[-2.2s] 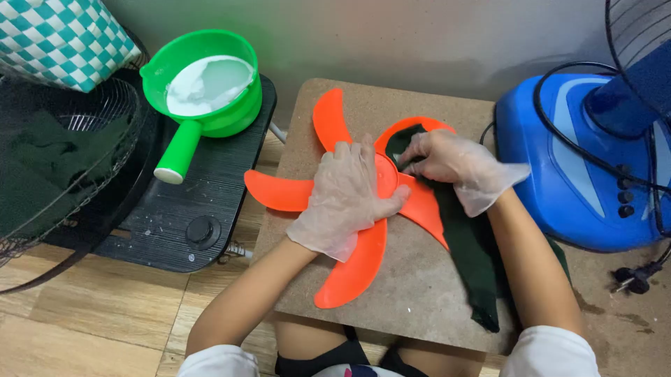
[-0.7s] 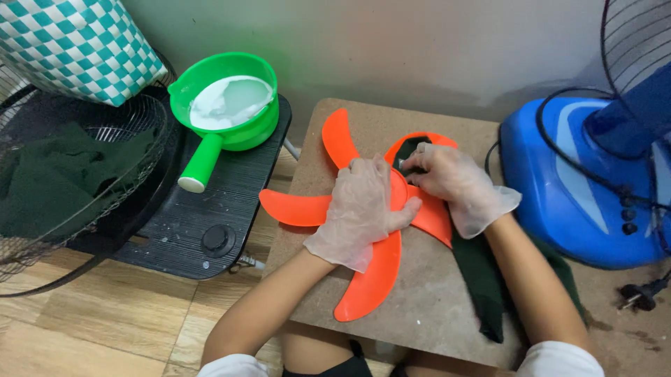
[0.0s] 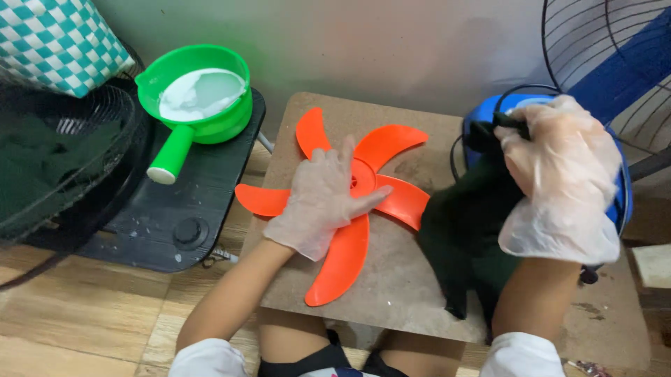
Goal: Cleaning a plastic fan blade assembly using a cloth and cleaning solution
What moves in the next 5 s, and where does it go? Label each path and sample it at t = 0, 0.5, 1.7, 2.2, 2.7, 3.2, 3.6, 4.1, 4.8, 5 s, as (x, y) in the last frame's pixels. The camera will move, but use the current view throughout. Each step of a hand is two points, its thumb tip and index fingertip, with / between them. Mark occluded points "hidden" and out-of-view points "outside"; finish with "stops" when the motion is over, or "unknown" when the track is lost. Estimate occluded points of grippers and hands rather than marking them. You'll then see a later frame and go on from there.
long dark green cloth: (472, 220) (544, 243) (438, 234) (430, 235) (433, 230) (457, 227) (438, 257) (427, 244) (452, 220) (454, 219)
left hand: (385, 195)/(345, 137) (368, 220)/(350, 148) (374, 217)/(342, 151) (375, 218)/(339, 161) (365, 225)/(348, 152) (356, 223)/(335, 158) (351, 216)/(337, 163) (369, 217)/(340, 166) (350, 213)/(325, 188) (352, 216)/(328, 184)
right hand: (513, 134)/(522, 117) (620, 170)/(628, 161) (366, 152)/(365, 146) (361, 152)/(356, 143) (374, 156)/(369, 144) (342, 176)/(335, 169) (352, 205)/(354, 200) (368, 142)/(368, 143) (344, 184)/(338, 178) (345, 190)/(336, 189)

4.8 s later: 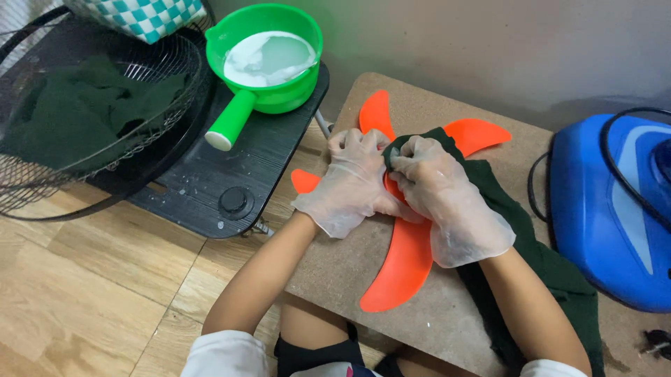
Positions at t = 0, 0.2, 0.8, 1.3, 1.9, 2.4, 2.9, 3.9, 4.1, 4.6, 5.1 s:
orange plastic fan blade: (403, 182) (409, 184) (408, 182) (404, 177) (413, 177) (416, 177) (417, 180) (407, 180) (411, 186) (427, 176) (431, 170)
long dark green cloth: (521, 243) (526, 242) (499, 289) (519, 239) (492, 273) (493, 269) (493, 269) (535, 247) (542, 255) (535, 257) (520, 257)
left hand: (403, 210)/(380, 178) (405, 214)/(384, 174) (421, 227)/(408, 149) (413, 205)/(392, 161) (423, 223)/(409, 148) (425, 223)/(409, 142) (427, 221)/(401, 155) (418, 213)/(391, 164) (420, 214)/(398, 161) (427, 214)/(425, 134) (452, 209)/(411, 131)
right hand: (401, 176)/(395, 168) (402, 184)/(392, 180) (430, 187)/(430, 175) (395, 163)/(392, 160) (439, 195)/(433, 186) (431, 160)/(428, 124) (429, 172)/(413, 148) (406, 185)/(406, 179) (412, 187)/(406, 179) (628, 134)/(625, 146) unknown

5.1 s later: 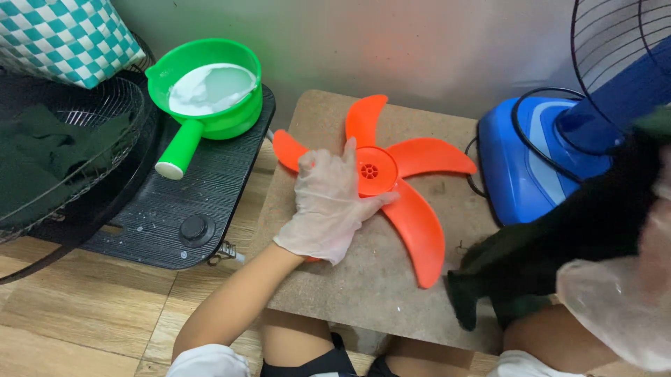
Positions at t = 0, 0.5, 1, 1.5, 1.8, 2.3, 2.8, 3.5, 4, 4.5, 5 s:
orange plastic fan blade: (370, 171) (374, 173) (372, 171) (367, 171) (358, 174) (356, 180) (371, 170) (365, 179) (370, 172) (372, 171) (374, 168)
long dark green cloth: (462, 236) (458, 240) (449, 242) (443, 242) (468, 221) (469, 220) (458, 234) (448, 253) (447, 235) stops
left hand: (394, 202)/(348, 139) (393, 203)/(344, 141) (389, 201)/(344, 145) (384, 207)/(349, 147) (381, 205)/(351, 150) (372, 204)/(344, 170) (388, 209)/(347, 144) (387, 205)/(346, 160) (385, 206)/(345, 145) stops

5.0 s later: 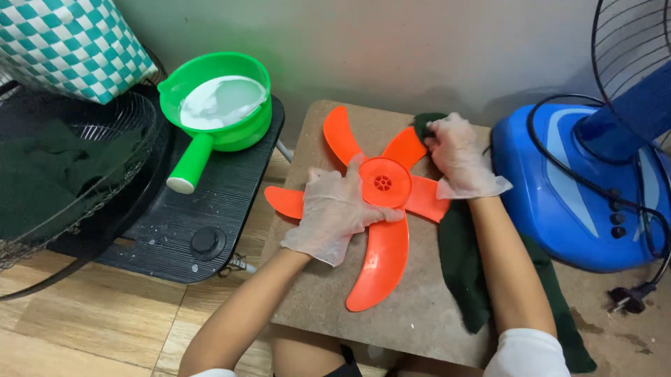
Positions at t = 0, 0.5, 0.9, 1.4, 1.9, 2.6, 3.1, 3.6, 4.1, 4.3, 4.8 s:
long dark green cloth: (461, 243) (461, 254) (458, 245) (458, 245) (460, 252) (493, 213) (512, 240) (533, 271) (481, 251) (480, 251) (473, 266)
left hand: (399, 222)/(351, 157) (401, 219)/(349, 156) (402, 214)/(349, 154) (402, 213)/(350, 152) (402, 215)/(351, 155) (401, 218)/(361, 156) (400, 209)/(352, 165) (404, 225)/(351, 200) (410, 226)/(362, 161) (413, 226)/(363, 162) (417, 224)/(365, 166)
right hand: (423, 145)/(428, 135) (397, 158)/(398, 151) (387, 150)/(391, 136) (390, 150)/(394, 136) (393, 143)/(396, 133) (569, 74)/(597, 53) unknown

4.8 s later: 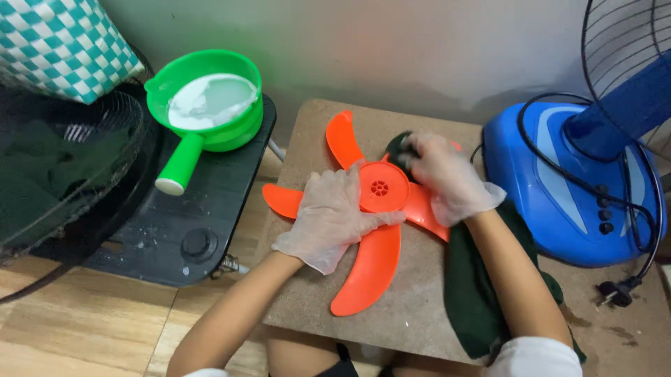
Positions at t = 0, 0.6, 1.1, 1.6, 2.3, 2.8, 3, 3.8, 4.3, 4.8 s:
long dark green cloth: (469, 260) (468, 246) (469, 253) (468, 251) (472, 246) (471, 224) (475, 218) (471, 234) (469, 236) (469, 243)
right hand: (396, 164)/(394, 153) (407, 143)/(422, 123) (397, 163)/(385, 154) (404, 165)/(394, 156) (425, 161)/(416, 151) (478, 99)/(474, 88) (487, 118)/(469, 78) (413, 175)/(394, 157) (446, 139)/(448, 130) (417, 148)/(424, 122)

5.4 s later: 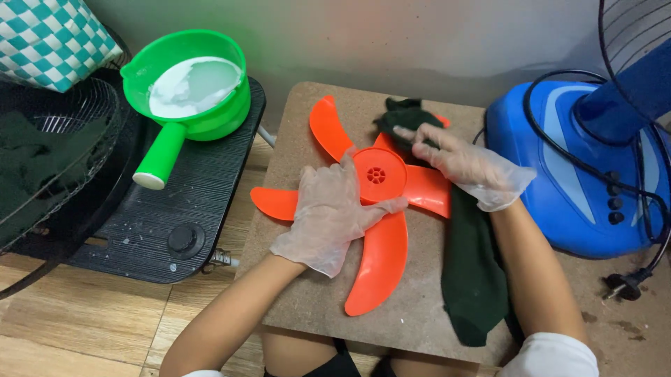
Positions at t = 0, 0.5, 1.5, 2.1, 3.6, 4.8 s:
long dark green cloth: (471, 237) (472, 236) (464, 246) (469, 242) (471, 222) hidden
left hand: (410, 203)/(345, 155) (409, 214)/(353, 152) (412, 219)/(348, 153) (418, 218)/(352, 152) (407, 226)/(353, 147) (407, 228)/(368, 141)
right hand: (408, 146)/(412, 152) (432, 147)/(440, 130) (407, 146)/(409, 130) (416, 133)/(427, 117) (487, 70)/(492, 70) unknown

